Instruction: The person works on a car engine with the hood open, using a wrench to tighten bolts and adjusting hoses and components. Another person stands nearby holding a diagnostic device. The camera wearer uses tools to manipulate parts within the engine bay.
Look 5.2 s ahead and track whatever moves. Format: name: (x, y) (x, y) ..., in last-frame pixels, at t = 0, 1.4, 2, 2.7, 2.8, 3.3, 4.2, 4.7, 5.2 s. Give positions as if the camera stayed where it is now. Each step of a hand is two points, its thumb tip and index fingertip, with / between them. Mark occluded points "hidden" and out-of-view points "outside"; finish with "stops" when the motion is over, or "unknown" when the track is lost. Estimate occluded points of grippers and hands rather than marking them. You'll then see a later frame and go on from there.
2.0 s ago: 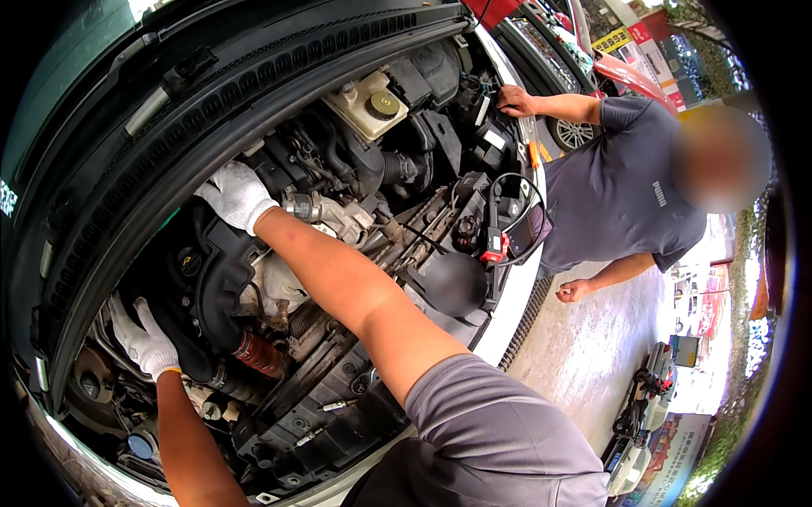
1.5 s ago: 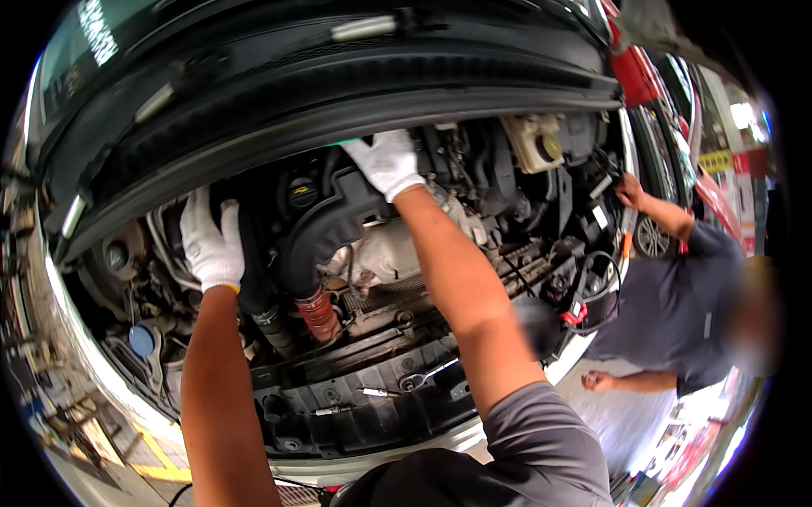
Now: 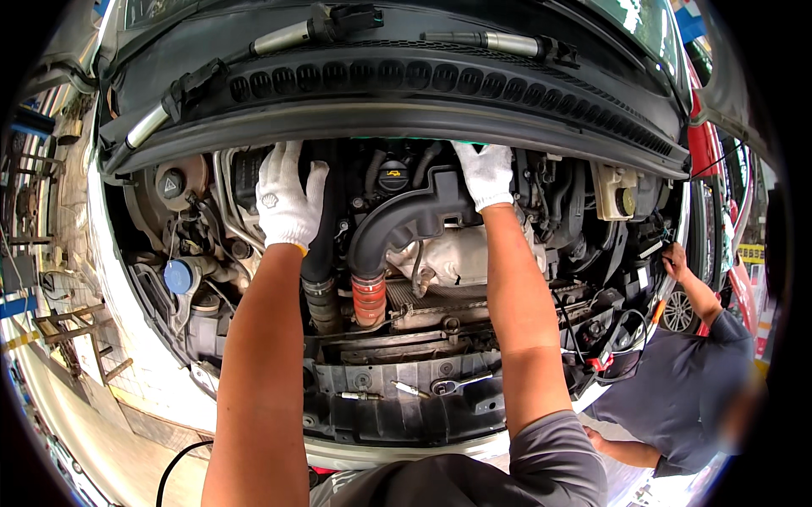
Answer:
right hand: (456, 134)/(471, 124) (455, 133)/(469, 122) (458, 134)/(472, 127) (458, 134)/(473, 122) (462, 133)/(471, 121) (474, 136)/(481, 129) (488, 155)/(499, 146) stops

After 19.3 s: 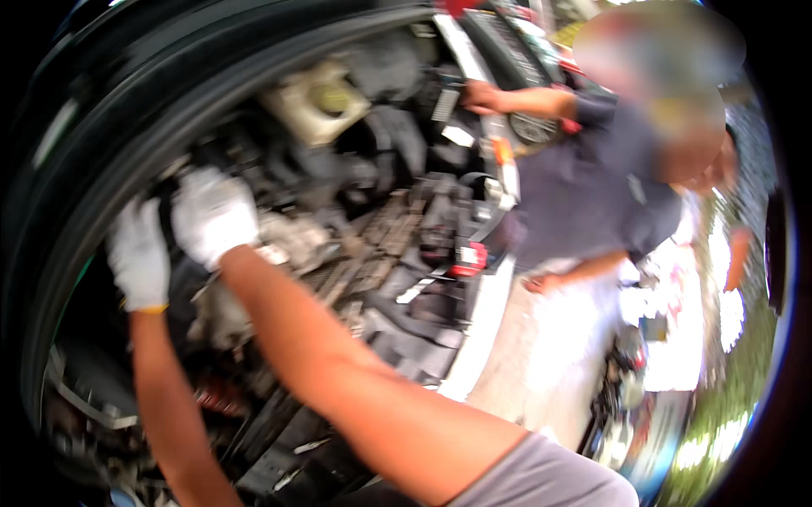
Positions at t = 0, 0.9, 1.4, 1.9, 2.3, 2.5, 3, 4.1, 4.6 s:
right hand: (195, 195)/(204, 190) (184, 200)/(196, 177) (185, 200)/(197, 176) (183, 200)/(194, 176) (184, 200)/(195, 176) (184, 201)/(195, 176) (183, 200)/(195, 176) (194, 192)/(202, 179) (191, 189)/(201, 169)

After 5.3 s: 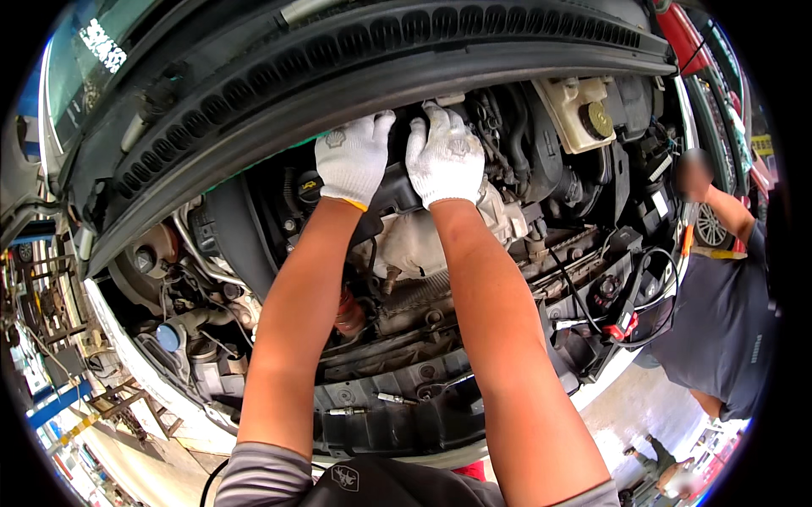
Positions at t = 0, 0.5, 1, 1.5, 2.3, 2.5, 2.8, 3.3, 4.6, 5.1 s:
long metal spark plug socket wrench: hidden hidden hidden hidden hidden hidden hidden hidden (388, 435) (368, 479)
left hand: (394, 118)/(376, 118) (383, 129)/(368, 127) (385, 132)/(369, 127) (379, 122)/(365, 126) (372, 141)/(349, 113) (368, 139)/(350, 112) (366, 140)/(344, 113) (364, 140)/(359, 111) (381, 461)/(372, 420) (316, 478)/(329, 463)
right hand: (421, 121)/(435, 111) (370, 133)/(387, 111) (406, 112)/(410, 101) (373, 123)/(386, 113) (357, 106)/(355, 102) (355, 104)/(356, 98) (360, 101)/(359, 97) (364, 97)/(363, 88) (405, 481)/(412, 478) (410, 488)/(400, 465)

